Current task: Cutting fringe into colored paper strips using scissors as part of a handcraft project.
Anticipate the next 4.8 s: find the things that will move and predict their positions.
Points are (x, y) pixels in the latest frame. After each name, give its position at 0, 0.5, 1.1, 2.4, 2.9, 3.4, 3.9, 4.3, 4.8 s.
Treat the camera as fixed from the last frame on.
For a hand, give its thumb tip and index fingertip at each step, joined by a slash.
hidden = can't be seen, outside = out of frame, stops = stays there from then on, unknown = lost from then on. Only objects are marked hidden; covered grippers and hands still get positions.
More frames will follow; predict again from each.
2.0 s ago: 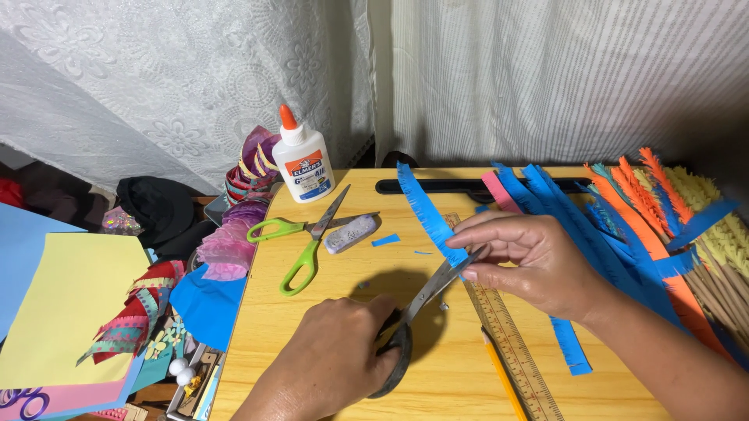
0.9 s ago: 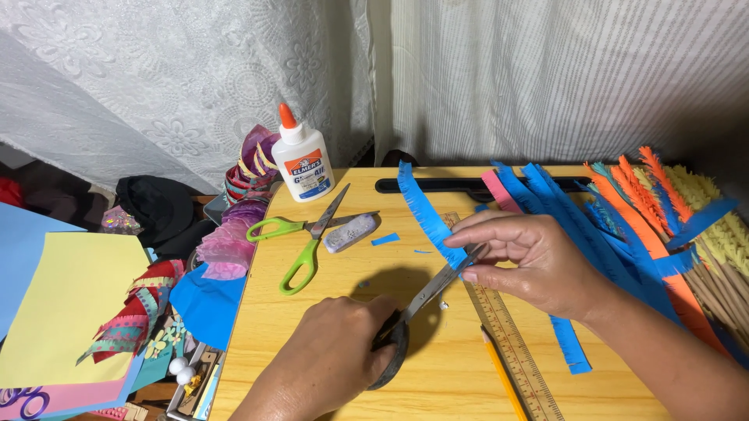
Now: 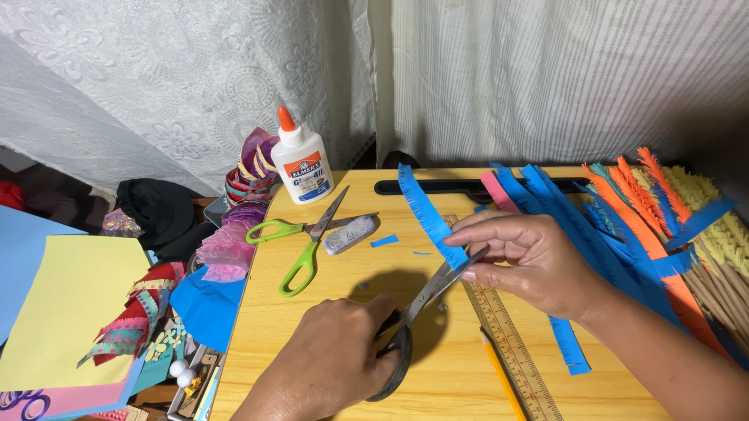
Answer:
left hand: (388, 350)/(379, 340) (386, 348)/(381, 337) (389, 346)/(382, 333) (387, 346)/(381, 332) (387, 346)/(381, 329) stops

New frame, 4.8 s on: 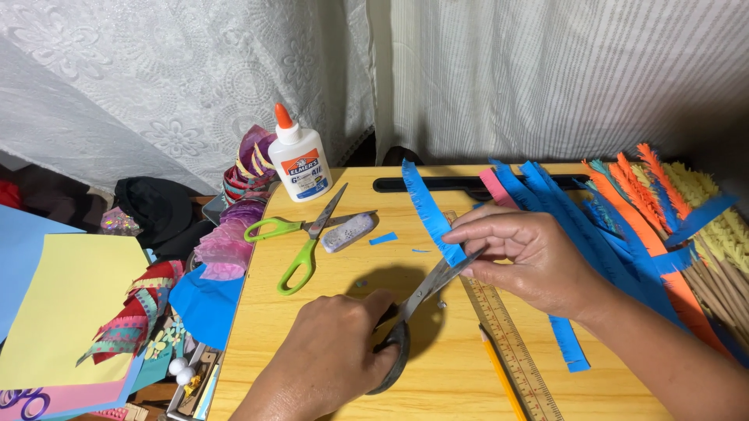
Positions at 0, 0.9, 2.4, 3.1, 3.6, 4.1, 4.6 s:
black-handled scissors: (408, 308) (408, 305) (407, 312) (401, 313) (422, 329) (419, 332) (415, 290)
blue fringed paper strip: (428, 213) (427, 214) (427, 214) (442, 205) (433, 214) (431, 219) (465, 202)
left hand: (391, 345)/(382, 325) (386, 341)/(387, 317) (388, 349)/(378, 329) (375, 347)/(370, 332) (396, 357)/(383, 336) (399, 355)/(382, 337) (386, 321)/(396, 317)
right hand: (461, 274)/(446, 239) (460, 273)/(443, 241) (471, 274)/(445, 239) (466, 240)/(463, 226) (457, 247)/(456, 226) (456, 247)/(454, 232) (490, 228)/(490, 213)

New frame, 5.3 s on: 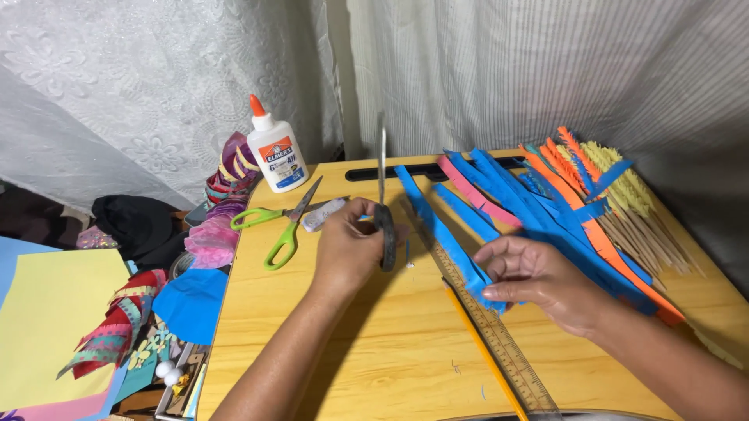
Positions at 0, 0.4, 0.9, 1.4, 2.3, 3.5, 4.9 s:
black-handled scissors: (383, 205) (425, 237) (432, 243) (424, 237) (373, 206) (430, 237) (404, 225)
blue fringed paper strip: (446, 240) (438, 259) (426, 232) (446, 262) (440, 237) (461, 246) (443, 225)
left hand: (409, 230)/(391, 223) (459, 264)/(434, 260) (455, 276)/(429, 271) (435, 267)/(423, 255) (390, 234)/(378, 228) (453, 269)/(435, 263) (421, 254)/(416, 247)
right hand: (483, 296)/(477, 258) (461, 320)/(454, 271) (461, 322)/(450, 295) (471, 316)/(463, 288) (516, 284)/(506, 288) (472, 290)/(473, 240) (495, 272)/(471, 249)

